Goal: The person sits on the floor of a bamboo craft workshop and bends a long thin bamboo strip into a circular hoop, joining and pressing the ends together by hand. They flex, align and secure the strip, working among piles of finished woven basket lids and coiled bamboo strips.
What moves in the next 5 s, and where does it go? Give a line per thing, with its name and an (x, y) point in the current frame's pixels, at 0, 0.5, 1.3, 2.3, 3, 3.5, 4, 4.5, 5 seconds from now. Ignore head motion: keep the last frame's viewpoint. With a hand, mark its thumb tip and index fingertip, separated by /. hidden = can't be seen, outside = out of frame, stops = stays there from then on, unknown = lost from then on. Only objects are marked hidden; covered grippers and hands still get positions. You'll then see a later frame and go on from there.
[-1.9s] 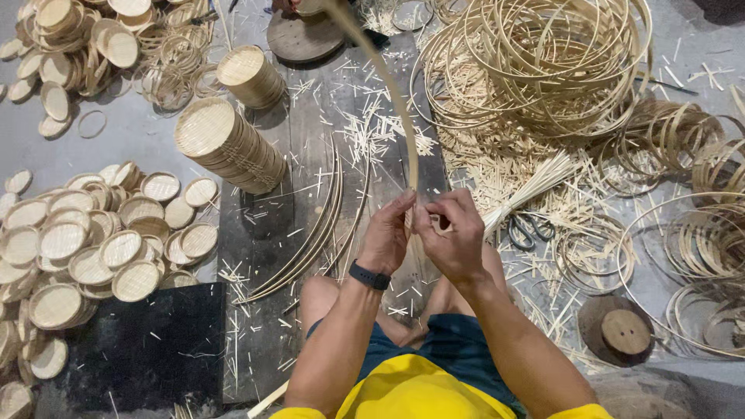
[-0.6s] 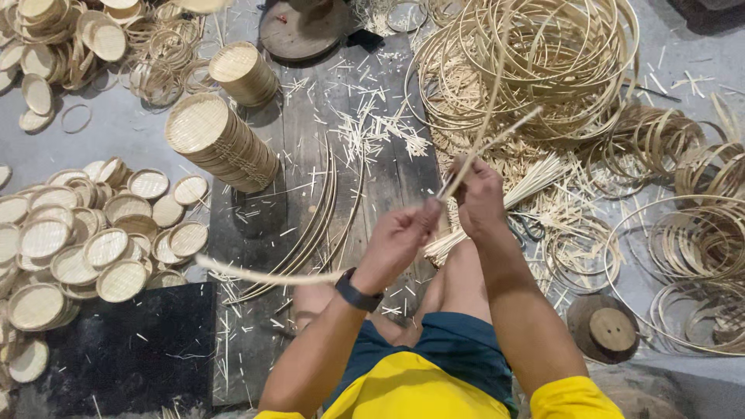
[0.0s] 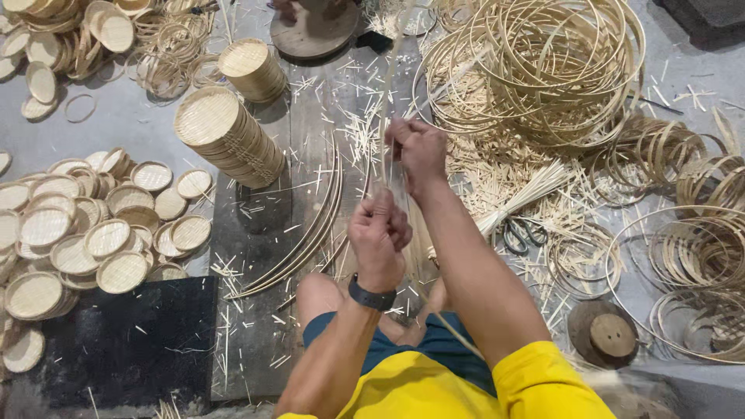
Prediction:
long bamboo hoop strip: (385, 175) (394, 193) (345, 244) (390, 297) (382, 298) (354, 329) (376, 177) (380, 308) (355, 303)
thin white bamboo binding strip: hidden hidden hidden hidden (384, 280) (389, 251) (466, 297) (493, 212) (426, 222)
left hand: (376, 192)/(381, 211) (367, 210)/(369, 229) (272, 203)/(294, 199) (300, 212)/(312, 217) (376, 230)/(377, 245) (344, 207)/(360, 222) (251, 171)/(249, 152) (223, 247)/(237, 242) (262, 268)/(255, 284)
right hand: (389, 114)/(384, 131) (410, 136)/(409, 155) (645, 244)/(637, 235) (473, 194)/(448, 184) (415, 240)/(388, 239) (393, 241)/(393, 219) (463, 217)/(460, 202) (503, 173)/(494, 154) (441, 205)/(424, 183)

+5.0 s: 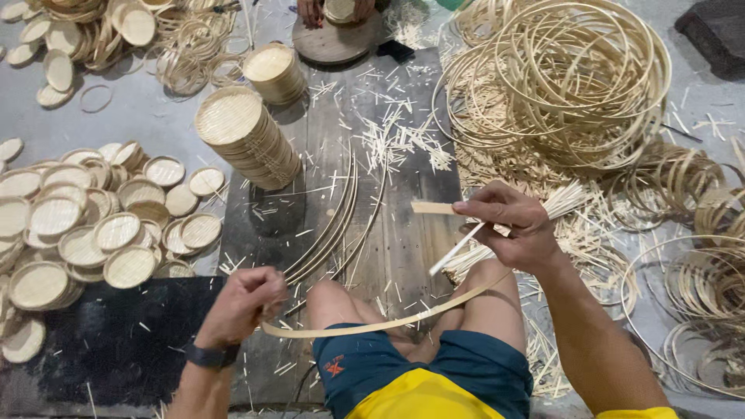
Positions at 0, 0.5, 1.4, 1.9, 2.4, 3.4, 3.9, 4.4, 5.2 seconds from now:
long bamboo hoop strip: (378, 326) (382, 326) (381, 324) (381, 321) (401, 293) (396, 222) (430, 249) (436, 244) (461, 260)
thin white bamboo binding strip: (458, 247) (463, 261) (396, 318) (405, 341) (411, 288) (393, 286) (379, 280) (357, 251) (374, 261)
left hand: (281, 281)/(273, 297) (305, 253)/(302, 272) (389, 278)/(394, 287) (394, 293)/(399, 303) (382, 277)/(389, 285) (365, 282)/(376, 288) (388, 299)/(394, 307) (394, 296)/(399, 310) (402, 314)/(411, 310)
right hand: (473, 230)/(460, 208) (486, 239)/(466, 221) (437, 273)/(401, 276) (443, 292)/(409, 290) (441, 288)/(439, 263) (419, 293)/(422, 295) (369, 261)/(373, 262) (377, 278)/(382, 275) (384, 257)/(379, 273)

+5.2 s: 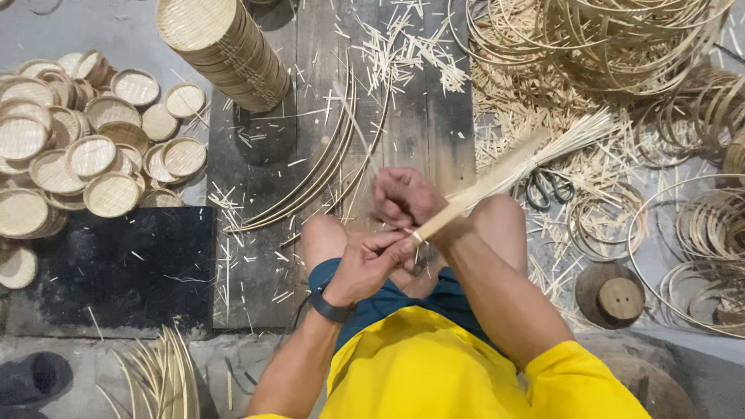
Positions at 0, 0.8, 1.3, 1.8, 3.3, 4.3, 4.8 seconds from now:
long bamboo hoop strip: (480, 186) (506, 188) (397, 164) (509, 223) (367, 199) (280, 218) (287, 226)
thin white bamboo binding strip: (378, 186) (426, 239) (378, 213) (438, 259) (369, 211) (405, 188) (409, 193)
left hand: (408, 245)/(418, 240) (411, 249)/(419, 250) (390, 231)/(403, 221) (416, 265)/(424, 257) (371, 223)/(370, 218) (412, 177)/(417, 169) (407, 163)/(415, 167)
right hand: (391, 181)/(384, 200) (406, 198)/(405, 204) (403, 229)/(401, 213) (397, 213)/(398, 225) (361, 210)/(363, 208) (411, 194)/(411, 188) (415, 192)/(420, 191)

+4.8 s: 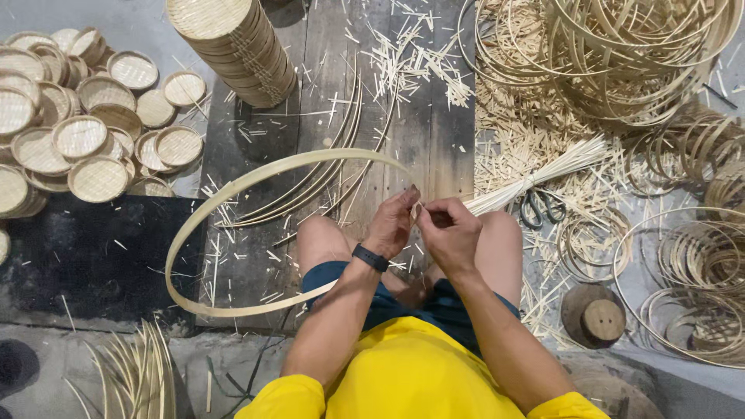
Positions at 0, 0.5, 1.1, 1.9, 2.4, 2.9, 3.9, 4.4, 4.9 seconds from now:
long bamboo hoop strip: (291, 230) (289, 231) (311, 192) (499, 165) (520, 244) (496, 251) (456, 237) (438, 190) (429, 222)
thin white bamboo binding strip: (416, 207) (416, 217) (421, 225) hidden hidden hidden hidden hidden hidden
left hand: (417, 178)/(423, 182) (417, 185)/(422, 195) (423, 208)/(432, 225) (390, 175)/(389, 179) (405, 197)/(402, 205) (386, 160)/(408, 207) (353, 166)/(353, 193) (309, 162)/(326, 193) (306, 170)/(316, 203)
right hand: (421, 206)/(426, 206) (416, 217)/(426, 214) (430, 221)/(426, 211) (411, 161)/(404, 151) (427, 170)/(430, 168) (405, 207)/(427, 179) (516, 130)/(528, 126) (569, 154)/(539, 168) (556, 154)/(536, 175)

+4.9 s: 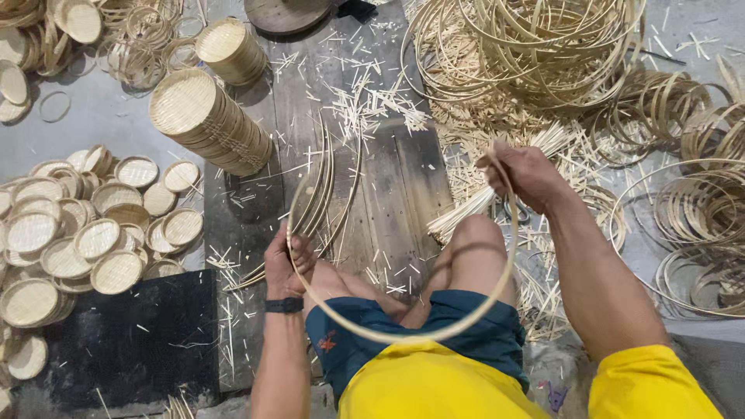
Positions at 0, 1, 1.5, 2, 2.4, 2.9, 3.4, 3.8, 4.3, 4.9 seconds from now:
long bamboo hoop strip: (402, 233) (482, 263) (412, 174) (422, 235) (412, 238) (525, 27) hidden hidden hidden hidden
thin white bamboo binding strip: hidden (391, 205) (296, 187) (311, 197) (309, 203) hidden hidden hidden hidden hidden
curved flat bamboo strip: (310, 204) (310, 204) (310, 204) (310, 204) (310, 204) (310, 204) (310, 204) (310, 204) (310, 204) (302, 162)
left hand: (279, 212)/(292, 239) (383, 195)/(383, 222) (292, 183)/(305, 199) (302, 195)/(313, 217) (300, 202)/(313, 223) (310, 231)/(319, 231) (381, 233)/(393, 218) (348, 210)/(358, 201) (287, 225)/(280, 217) (284, 207)/(290, 204)
right hand: (496, 142)/(486, 166) (418, 192)/(457, 179) (556, 113)/(525, 129) (521, 139)/(501, 164) (497, 161)/(494, 178) (589, 103)/(570, 115) (436, 204)/(438, 208) (420, 202)/(424, 201) (423, 213)/(423, 208) (367, 240)/(368, 234)

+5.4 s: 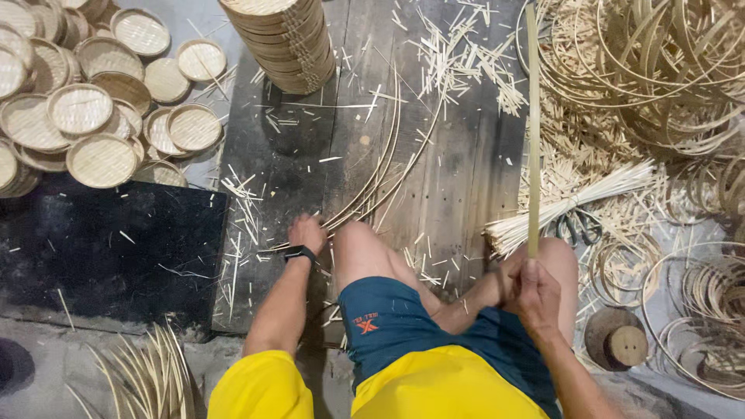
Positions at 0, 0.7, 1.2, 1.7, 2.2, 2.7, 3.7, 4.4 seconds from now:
curved flat bamboo strip: (534, 128) (497, 114) (500, 140) (535, 150) (495, 159) (600, 176) (661, 191) (659, 195)
curved flat bamboo strip: (372, 177) (411, 108) (435, 139) (400, 116) (369, 150) (445, 137) (655, 193) (654, 197)
left hand: (332, 215)/(331, 207) (398, 205)/(404, 202) (457, 243)/(463, 232) (427, 121)/(435, 113) (385, 147)/(406, 140) (493, 204)/(493, 152) (532, 279)/(546, 254) (550, 286)/(551, 271)
right hand: (524, 249)/(505, 266) (494, 232)/(475, 244) (488, 254)/(481, 243) (514, 265)/(507, 254) (499, 271)/(491, 261) (564, 258)/(562, 242) (609, 256)/(606, 244) (609, 265)/(604, 252)

